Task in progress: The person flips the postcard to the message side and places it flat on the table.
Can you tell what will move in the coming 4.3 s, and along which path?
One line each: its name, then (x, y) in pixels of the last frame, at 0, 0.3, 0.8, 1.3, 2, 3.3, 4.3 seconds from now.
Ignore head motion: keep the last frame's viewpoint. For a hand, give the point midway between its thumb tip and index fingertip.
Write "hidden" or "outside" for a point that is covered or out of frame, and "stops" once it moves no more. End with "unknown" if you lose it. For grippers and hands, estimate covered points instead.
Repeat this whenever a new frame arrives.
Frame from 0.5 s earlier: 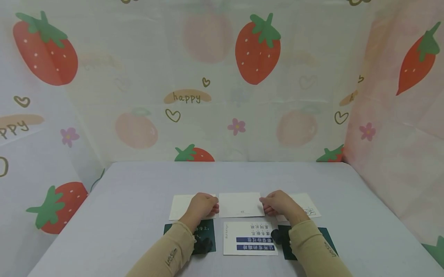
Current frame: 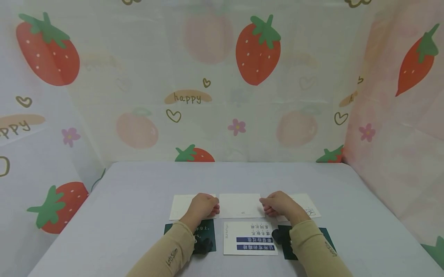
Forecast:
left hand: (216, 198) (217, 195) (221, 190) (232, 191) (247, 195) (265, 202) (266, 203)
right hand: (256, 200) (257, 197) (264, 189) (276, 188) (298, 187) (304, 193) (302, 194)

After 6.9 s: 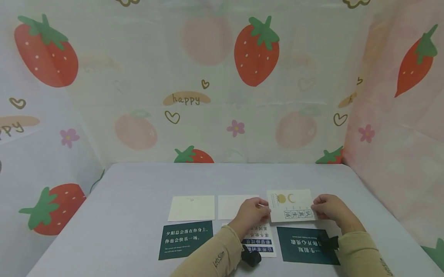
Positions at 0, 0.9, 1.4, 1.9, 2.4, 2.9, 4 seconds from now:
left hand: (264, 202) (261, 200) (260, 197) stops

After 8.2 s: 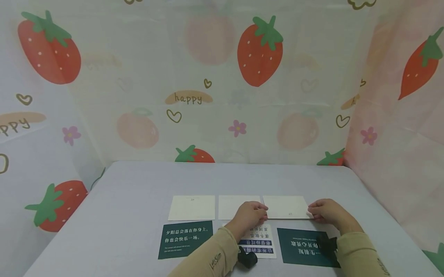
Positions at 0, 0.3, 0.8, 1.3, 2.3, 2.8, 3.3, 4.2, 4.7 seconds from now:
left hand: (262, 205) (261, 206) (261, 204) (262, 206) (268, 220) (268, 223) stops
right hand: (300, 205) (300, 205) (301, 202) (304, 204) (315, 218) stops

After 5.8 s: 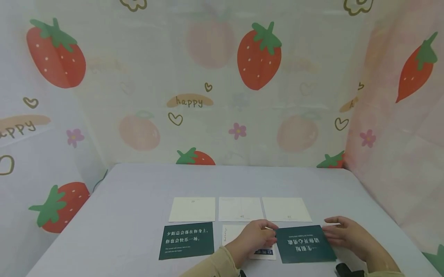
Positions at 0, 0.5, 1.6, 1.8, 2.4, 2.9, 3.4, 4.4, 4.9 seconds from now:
dark green postcard with white back: (304, 244) (305, 245) (305, 239) (306, 237) (302, 231) (301, 229) (299, 225) (300, 222) (302, 221)

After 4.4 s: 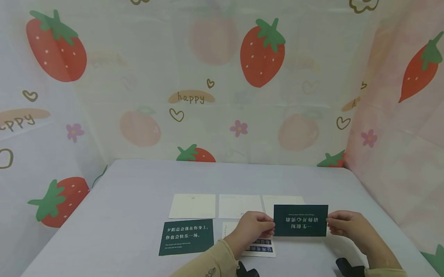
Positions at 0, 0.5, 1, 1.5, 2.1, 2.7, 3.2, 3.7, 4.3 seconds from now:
dark green postcard with white back: (300, 221) (302, 220) (300, 222) (302, 225) (301, 227) (300, 227) (299, 227) (301, 229) (302, 231)
right hand: (315, 214) (315, 214) (314, 215) (314, 217) (313, 218) (314, 221) (313, 221) (316, 223) (316, 225)

